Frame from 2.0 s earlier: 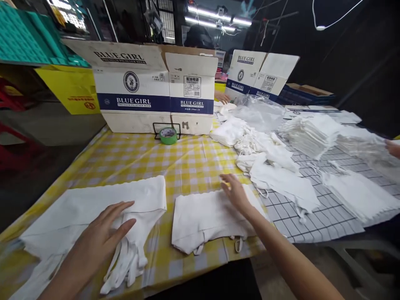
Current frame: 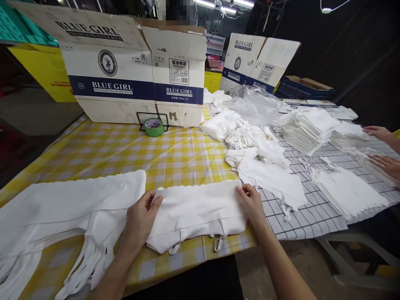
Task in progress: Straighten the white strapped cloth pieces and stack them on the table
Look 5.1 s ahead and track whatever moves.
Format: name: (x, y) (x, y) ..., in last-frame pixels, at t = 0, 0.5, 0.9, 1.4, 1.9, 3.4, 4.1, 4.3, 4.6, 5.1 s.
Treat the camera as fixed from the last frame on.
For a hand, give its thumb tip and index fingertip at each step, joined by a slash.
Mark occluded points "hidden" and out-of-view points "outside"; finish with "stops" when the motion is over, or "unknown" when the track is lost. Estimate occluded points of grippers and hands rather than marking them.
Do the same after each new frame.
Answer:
white strapped cloth piece: (198, 212) (201, 203) (198, 169) (196, 141) (197, 228) outside (73, 209) (51, 214) stops
left hand: (163, 197)/(160, 200) (112, 192)/(110, 176) (157, 155)/(161, 152) (133, 134)/(139, 132) (140, 276)/(149, 276) unknown
right hand: (239, 187)/(240, 191) (297, 172)/(294, 172) (243, 156)/(245, 161) (255, 145)/(254, 147) (256, 233)/(253, 234) (97, 227)/(112, 232) (140, 176)/(141, 179) (172, 174)/(173, 172) (234, 183)/(236, 180) (233, 188)/(234, 188)

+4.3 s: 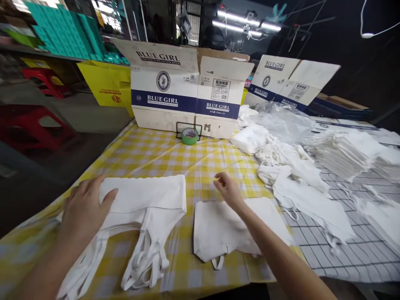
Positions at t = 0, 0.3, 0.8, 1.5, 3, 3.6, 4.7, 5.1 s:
white strapped cloth piece: (234, 227) (234, 227) (247, 226) (246, 227) (280, 188) (258, 248) hidden (89, 253)
left hand: (119, 189)/(111, 176) (195, 216)/(191, 215) (202, 216)/(199, 217) (209, 209)/(203, 207) (212, 178)/(208, 177) (207, 280)/(209, 285) unknown
right hand: (217, 182)/(216, 180) (274, 199)/(274, 197) (275, 205)/(275, 205) (274, 207)/(279, 215) (312, 189)/(303, 187) (313, 260)/(305, 260) outside (181, 199)/(188, 209)

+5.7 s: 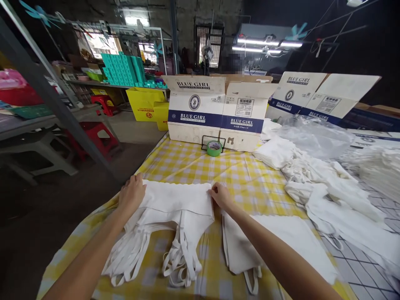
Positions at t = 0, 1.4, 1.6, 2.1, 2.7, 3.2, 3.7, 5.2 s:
white strapped cloth piece: (174, 206) (167, 201) (167, 201) (167, 201) (167, 201) (167, 201) (167, 201) hidden
white strapped cloth piece: (278, 243) (274, 239) (273, 238) (274, 239) (285, 238) (333, 186) (299, 169) (155, 229)
left hand: (144, 184)/(142, 175) (234, 221)/(228, 219) (237, 219)/(229, 225) (236, 220)/(228, 225) (248, 216)/(242, 218) (271, 164)/(258, 158) (248, 158)/(242, 157) unknown
right hand: (211, 191)/(213, 192) (311, 226)/(311, 227) (309, 225)/(307, 225) (314, 225)/(313, 230) (332, 225)/(325, 230) outside (356, 178)/(343, 180) (221, 202)/(225, 211)

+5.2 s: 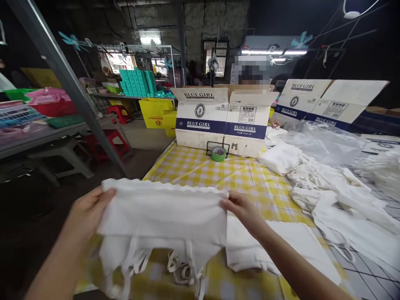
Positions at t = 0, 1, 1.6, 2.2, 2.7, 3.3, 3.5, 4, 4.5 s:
white strapped cloth piece: (164, 221) (180, 202) stops
white strapped cloth piece: (275, 248) (275, 248) (273, 240) (282, 238) (316, 198) (296, 188) (296, 257) (296, 273) (282, 287)
right hand: (222, 201)/(226, 210) (307, 219)/(311, 220) (316, 228)/(318, 233) (323, 227)/(327, 233) (392, 188)/(367, 182) (357, 202)/(349, 207) (373, 272)/(369, 281) (381, 287)/(365, 289) (324, 271)/(318, 268)

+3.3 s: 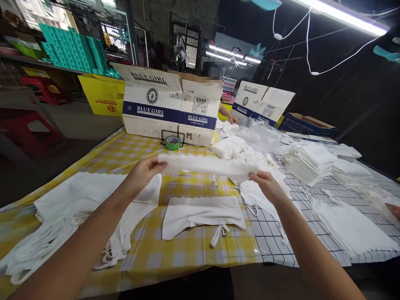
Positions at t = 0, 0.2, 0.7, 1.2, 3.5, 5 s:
white strapped cloth piece: (208, 166) (204, 219) (198, 230) (188, 247) (185, 235) (196, 233)
left hand: (168, 165)/(171, 162) (162, 228)/(170, 223) (147, 249)/(157, 238) (164, 267)/(171, 273) unknown
right hand: (250, 174)/(247, 179) (250, 218)/(250, 226) (250, 226)/(244, 231) (227, 227)/(226, 227) (176, 209)/(179, 214) (239, 220)/(239, 226)

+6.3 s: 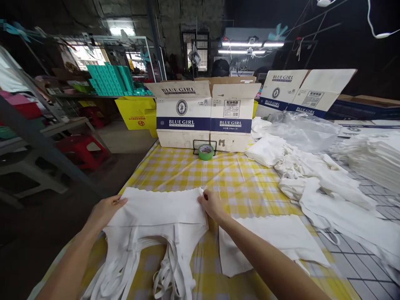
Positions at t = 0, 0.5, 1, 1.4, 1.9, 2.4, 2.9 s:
white strapped cloth piece: (272, 240) (272, 240) (274, 240) (275, 239) (334, 231) outside (350, 228)
left hand: (130, 199)/(124, 199) (158, 225)/(156, 212) (226, 226)/(219, 223) (229, 223)/(225, 226) (245, 202)/(237, 193) (262, 185)/(251, 173) (255, 178)/(244, 172)
right hand: (200, 197)/(204, 202) (248, 208)/(246, 204) (313, 225)/(309, 224) (304, 224)/(306, 226) (371, 222)/(360, 217) outside/(388, 196) (378, 202)/(357, 190)

